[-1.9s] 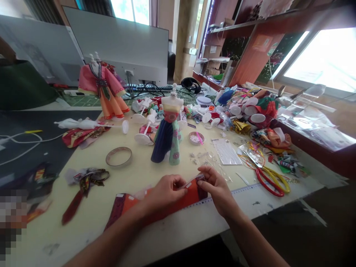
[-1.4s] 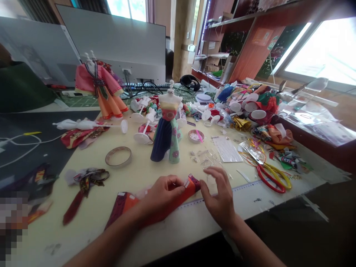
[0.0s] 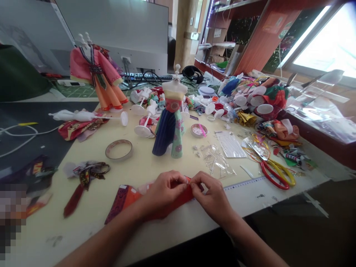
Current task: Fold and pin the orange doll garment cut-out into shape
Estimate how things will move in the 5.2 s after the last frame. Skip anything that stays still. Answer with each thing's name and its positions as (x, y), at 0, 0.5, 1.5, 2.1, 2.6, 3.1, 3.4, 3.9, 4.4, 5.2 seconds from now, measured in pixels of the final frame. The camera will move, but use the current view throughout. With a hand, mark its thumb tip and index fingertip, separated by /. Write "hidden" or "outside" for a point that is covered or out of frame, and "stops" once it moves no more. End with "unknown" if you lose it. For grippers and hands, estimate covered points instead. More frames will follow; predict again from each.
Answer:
left hand: (189, 184)/(189, 189) (189, 184)/(190, 189) (189, 186)/(194, 182) (181, 178)/(185, 166) (189, 186)/(187, 194) (189, 192)/(188, 199) (186, 193)/(187, 201) (185, 193)/(188, 201) (186, 195)/(189, 199) (186, 192)/(189, 195)
right hand: (195, 184)/(194, 190) (199, 180)/(194, 181) (202, 184)/(198, 179) (203, 182)/(200, 175) (200, 185)/(195, 176) (198, 192)/(197, 197) (198, 193)/(197, 197) (196, 194)/(196, 198) stops

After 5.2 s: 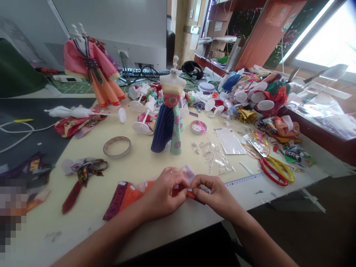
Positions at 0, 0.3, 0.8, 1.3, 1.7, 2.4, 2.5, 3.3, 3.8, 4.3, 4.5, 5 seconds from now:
left hand: (185, 189)/(188, 192) (186, 187)/(188, 191) (187, 194)/(190, 197) (185, 195)/(188, 196) (183, 194)/(187, 199) (172, 192)/(176, 198) (176, 191)/(179, 196) (179, 182)/(182, 187) (173, 176)/(175, 173) (171, 175)/(174, 174) (169, 175)/(173, 175) (153, 184)/(154, 190)
right hand: (193, 190)/(195, 195) (196, 187)/(196, 192) (193, 193)/(192, 197) (192, 195)/(190, 200) (190, 195)/(190, 200) (198, 185)/(197, 191) (198, 183)/(196, 188) (188, 184)/(184, 184) (207, 124)/(205, 126) (197, 124)/(198, 127) (197, 155)/(197, 157) (201, 197)/(195, 195)

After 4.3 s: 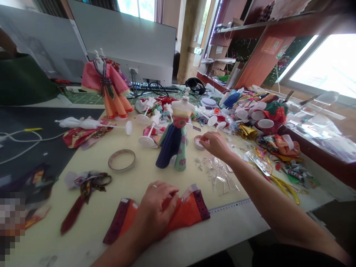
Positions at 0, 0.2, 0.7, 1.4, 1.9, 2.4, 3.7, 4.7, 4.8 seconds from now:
orange doll garment cut-out with purple cuffs: (160, 214) (159, 215) (161, 219) (158, 221) (157, 223) (159, 224) (161, 219) stops
left hand: (176, 195)/(179, 193) (174, 195)/(178, 194) (157, 204)/(158, 209) (168, 214)/(171, 203) (186, 223)/(190, 220) (193, 233)/(196, 225) (200, 224)/(201, 223) (194, 193)/(194, 195) (194, 194)/(195, 196)
right hand: (202, 141)/(201, 143) (203, 175)/(202, 176) (206, 220)/(199, 217) (208, 218)/(200, 217) (214, 221)/(207, 217) (211, 229)/(206, 228) (207, 215)/(202, 210) (209, 211)/(204, 208) (209, 211)/(204, 208)

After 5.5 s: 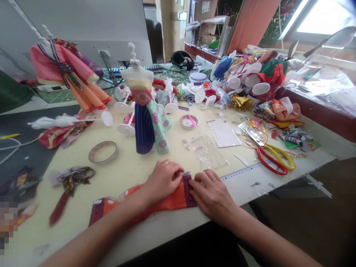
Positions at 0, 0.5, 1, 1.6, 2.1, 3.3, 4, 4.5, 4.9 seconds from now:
left hand: (181, 175)/(185, 176) (181, 176)/(185, 180) (181, 176)/(186, 180) (182, 176)/(187, 180) (183, 178)/(188, 180) (181, 183)/(186, 181) (179, 185)/(184, 183) (168, 186)/(168, 186) (167, 185)/(168, 190)
right hand: (193, 188)/(190, 186) (193, 188)/(189, 181) (193, 188)/(189, 183) (193, 188)/(189, 183) (193, 188)/(189, 184) (193, 185)/(190, 181) (193, 186)/(189, 179) (187, 190)/(182, 180) (187, 189)/(183, 182)

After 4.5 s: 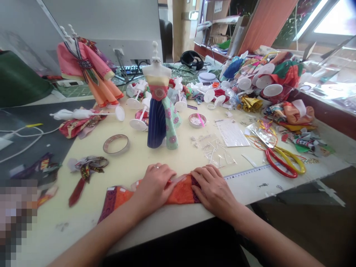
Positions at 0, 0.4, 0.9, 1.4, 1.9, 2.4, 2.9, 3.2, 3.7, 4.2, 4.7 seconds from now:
left hand: (176, 180)/(177, 179) (175, 178)/(176, 183) (180, 180)/(179, 183) (181, 179)/(182, 183) (178, 182)/(181, 184) (178, 182)/(181, 184) (178, 189)/(182, 185) (177, 190)/(181, 184) (178, 191)/(182, 185) (178, 191)/(182, 185) (157, 193)/(164, 180)
right hand: (194, 185)/(190, 175) (194, 184)/(190, 177) (195, 184)/(190, 176) (193, 189)/(188, 184) (191, 189)/(186, 178) (191, 188)/(186, 179) (190, 186)/(185, 180) (189, 192)/(184, 181) (193, 188)/(188, 180) stops

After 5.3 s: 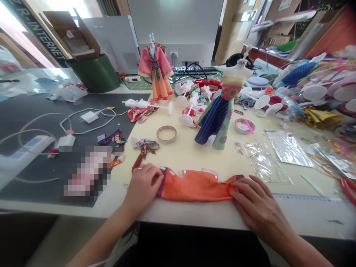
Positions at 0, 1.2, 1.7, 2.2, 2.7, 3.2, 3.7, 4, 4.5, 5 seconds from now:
orange doll garment cut-out with purple cuffs: (194, 186) (212, 183) (221, 178) (219, 175) (217, 177) (219, 178) stops
left hand: (161, 174)/(160, 178) (177, 169)/(178, 169) (188, 163)/(192, 150) (188, 164)/(193, 150) (188, 162)/(190, 145) (187, 158)/(187, 143) (186, 157)/(186, 142) (182, 156)/(185, 152) (186, 157)/(188, 159) (186, 159)/(187, 161)
right hand: (239, 196)/(230, 194) (200, 189)/(196, 190) (191, 183)/(179, 181) unknown

